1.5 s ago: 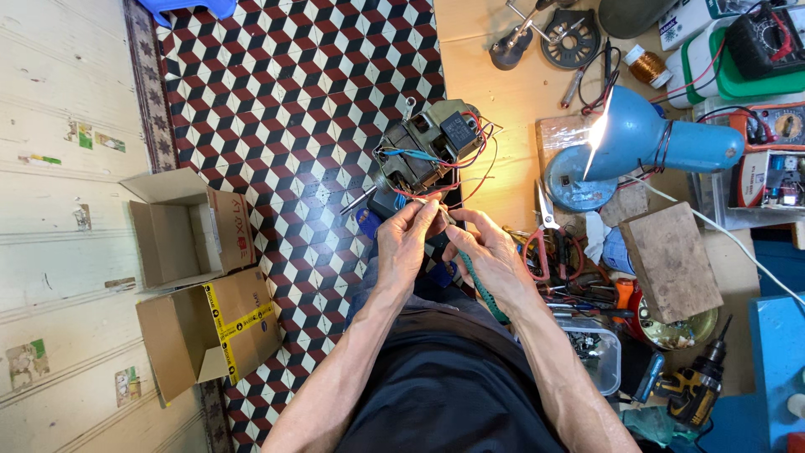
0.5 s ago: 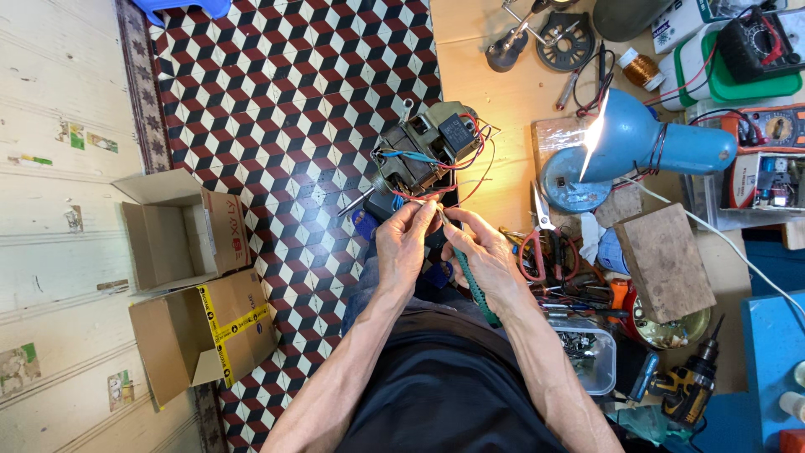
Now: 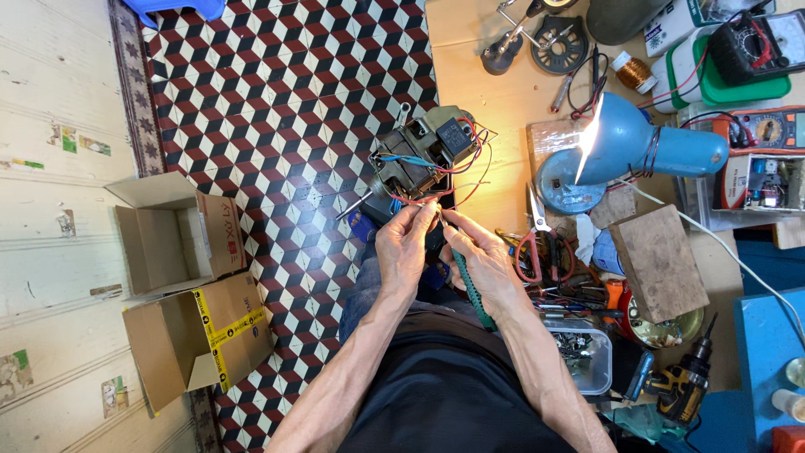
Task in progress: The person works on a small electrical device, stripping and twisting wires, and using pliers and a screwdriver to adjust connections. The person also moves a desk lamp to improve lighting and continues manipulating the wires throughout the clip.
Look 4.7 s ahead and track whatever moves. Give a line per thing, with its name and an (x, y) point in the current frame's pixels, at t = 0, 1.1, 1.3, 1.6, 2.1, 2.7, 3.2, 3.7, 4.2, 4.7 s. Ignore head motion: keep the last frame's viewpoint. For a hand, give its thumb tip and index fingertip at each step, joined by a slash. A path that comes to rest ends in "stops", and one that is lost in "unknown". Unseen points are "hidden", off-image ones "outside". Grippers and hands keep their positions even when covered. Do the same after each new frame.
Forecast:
green utility knife: (467, 279) (500, 303) (507, 278) (482, 267) (474, 272) (476, 256) (474, 249) (470, 248) (477, 248) (472, 228)
left hand: (429, 208)/(436, 203) (428, 205)/(435, 204) (430, 206)/(435, 202) (429, 208)/(433, 207) (433, 228)/(441, 225) (429, 227)/(430, 224) (429, 224)/(430, 222) (428, 225)/(429, 218) (435, 219)/(438, 214) (431, 220)/(431, 211)
right hand: (449, 231)/(442, 214) (486, 252)/(477, 245) (483, 237)/(482, 230) (450, 229)/(448, 230) (451, 230)/(447, 234) (441, 230)/(440, 236) (441, 228)/(441, 230) (441, 223)/(440, 233) (445, 217)/(439, 223) (444, 219)/(450, 225)

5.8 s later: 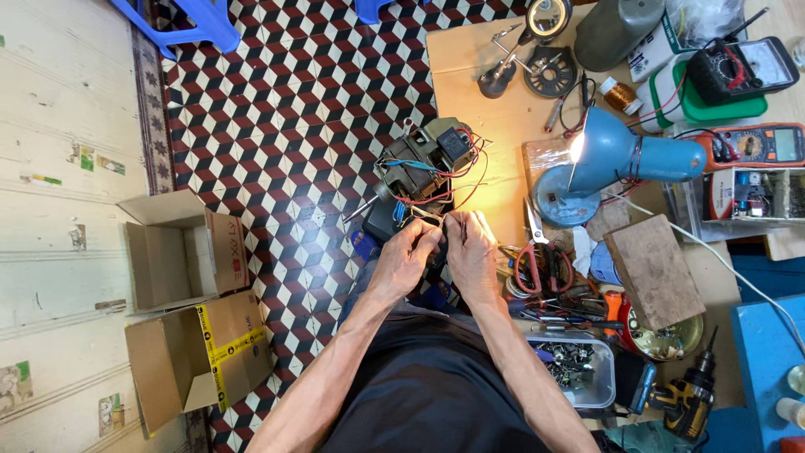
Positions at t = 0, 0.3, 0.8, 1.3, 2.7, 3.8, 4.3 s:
green utility knife: hidden hidden (486, 295) (459, 327) (417, 308) (393, 305) (414, 290)
fan motor lead wires: (430, 214) (428, 214) (437, 222) (432, 226) (421, 237) (425, 252) (429, 253)
left hand: (436, 232)/(436, 238) (426, 234)/(429, 240) (431, 236)/(439, 225) (424, 242)/(429, 226) (419, 243)/(427, 237) (423, 256)/(432, 268) (427, 254)/(438, 261)
right hand: (450, 218)/(451, 219) (447, 217)/(449, 217) (479, 236)/(463, 239) (477, 291)/(453, 281) (435, 277)/(435, 256) (413, 281)/(441, 266) (419, 275)/(437, 268)

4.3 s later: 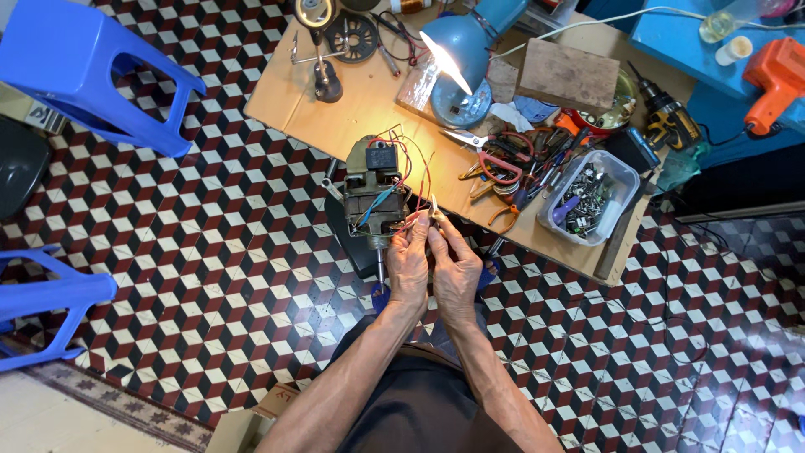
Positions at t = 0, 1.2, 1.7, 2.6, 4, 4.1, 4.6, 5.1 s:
green utility knife: (443, 245) (581, 192) stops
thin white wire sleeve: hidden hidden hidden hidden outside outside outside (490, 129)
fan motor lead wires: (419, 216) (413, 175) stops
left hand: (420, 218)/(431, 213) (505, 152)/(508, 165) (462, 162)/(436, 156) (495, 141)/(501, 155) (587, 24)/(540, 10) (584, 33)/(539, 19) (595, 17)/(580, 15) (495, 130)/(494, 124)
right hand: (433, 235)/(436, 217) (580, 29)/(574, 57) outside outside outside outside outside (520, 96)/(510, 98)

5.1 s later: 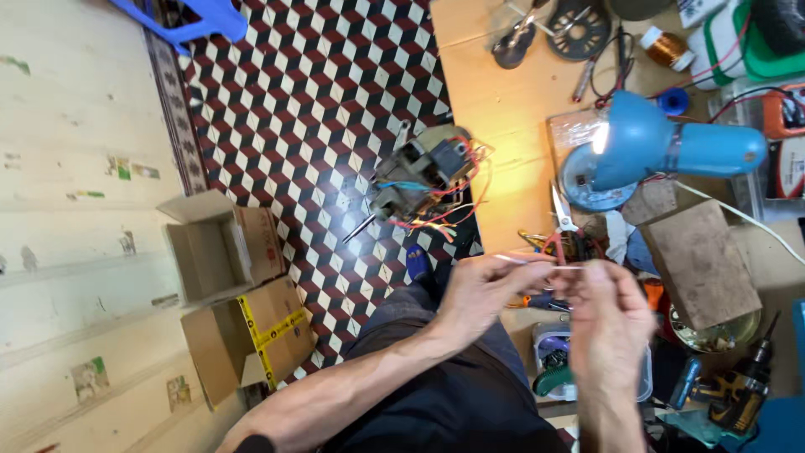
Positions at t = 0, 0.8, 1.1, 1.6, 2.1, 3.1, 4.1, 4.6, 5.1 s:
thin white wire sleeve: (541, 263) (473, 224) (471, 221) (456, 206) (443, 195) (439, 206) (445, 209) (447, 208) (439, 212)
fan motor lead wires: (431, 226) (431, 226) (427, 212) (428, 208) (430, 205) (414, 213) stops
left hand: (538, 271)/(550, 264) (410, 224)/(423, 218) (428, 210)/(433, 196) (432, 203)/(440, 189) (426, 197)/(439, 185) (433, 219)/(442, 210) (432, 210)/(438, 205) (438, 213)/(442, 205) (430, 213)/(439, 214)
right hand: (597, 270)/(589, 261) (521, 244)/(521, 243) (519, 240)/(520, 235) (489, 218)/(496, 213) (459, 191)/(464, 181) (443, 214)/(447, 204) (453, 211)/(451, 203) (452, 214)/(452, 206) (436, 226)/(444, 215)

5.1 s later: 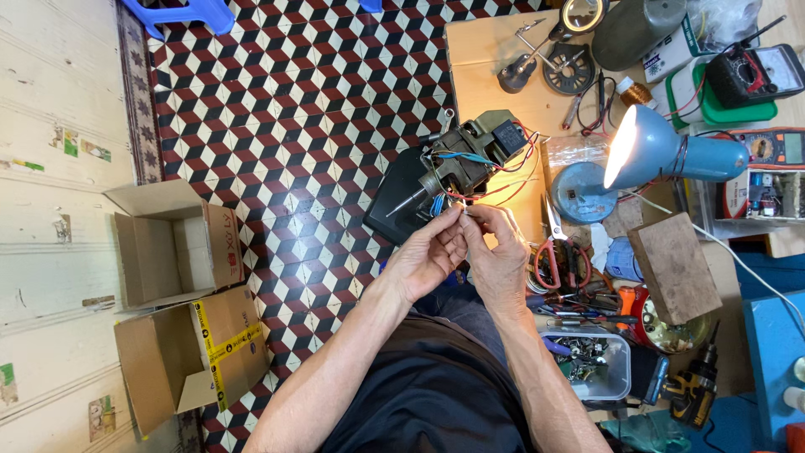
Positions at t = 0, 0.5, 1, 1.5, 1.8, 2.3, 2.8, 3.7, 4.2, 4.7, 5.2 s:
left hand: (451, 211)/(458, 213) (449, 209)/(458, 215) (449, 212)/(454, 212) (445, 210)/(453, 211) (447, 212)/(449, 211) (453, 215)/(443, 193) (444, 210)/(447, 200) stops
right hand: (464, 220)/(471, 210) (462, 223)/(469, 210) (464, 220)/(470, 212) (474, 213)/(478, 212) (473, 217)/(474, 215) (468, 212)/(468, 210) (455, 208)/(450, 218) (464, 212)/(461, 228) (465, 214)/(464, 227) (495, 201)/(485, 218) (463, 206)/(456, 210)

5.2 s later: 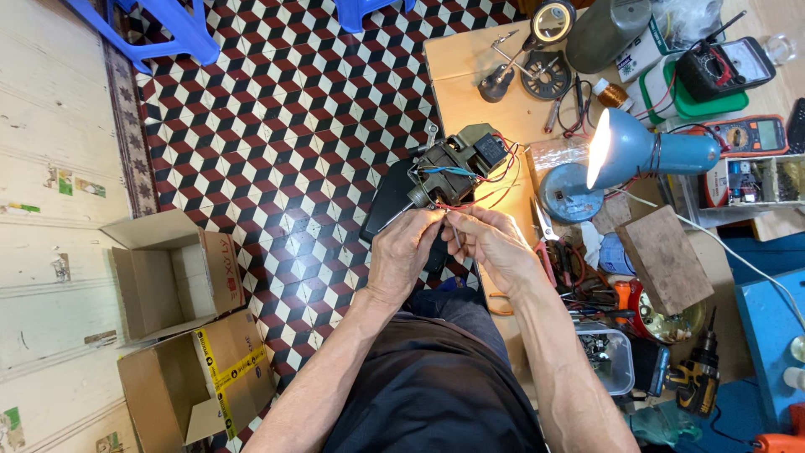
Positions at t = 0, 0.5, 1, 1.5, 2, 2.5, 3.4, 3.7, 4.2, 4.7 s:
red-handled scissors: (551, 242) (551, 242) (551, 242) (551, 242) (551, 242) (551, 242) (551, 242) (551, 242) (542, 242) (550, 263)
fan motor lead wires: (447, 211) (448, 216) (445, 219) (445, 218) (442, 223) (438, 230) (442, 225) (444, 217) stops
left hand: (436, 223)/(436, 214) (436, 225)/(435, 215) (433, 229)/(431, 225) (435, 228)/(432, 225) (440, 232)/(441, 221) (434, 239)/(433, 233) (418, 242)/(427, 230) (401, 238)/(411, 230) (424, 219)/(426, 216) (421, 223)/(422, 217)
right hand: (455, 215)/(448, 220) (455, 223)/(448, 231) (457, 221)/(456, 231) (455, 219)/(453, 228) (446, 233)/(448, 248) (439, 234)/(430, 237) (530, 284)/(553, 275) (540, 275)/(553, 264) (528, 267)/(555, 246) (550, 283)/(553, 275)

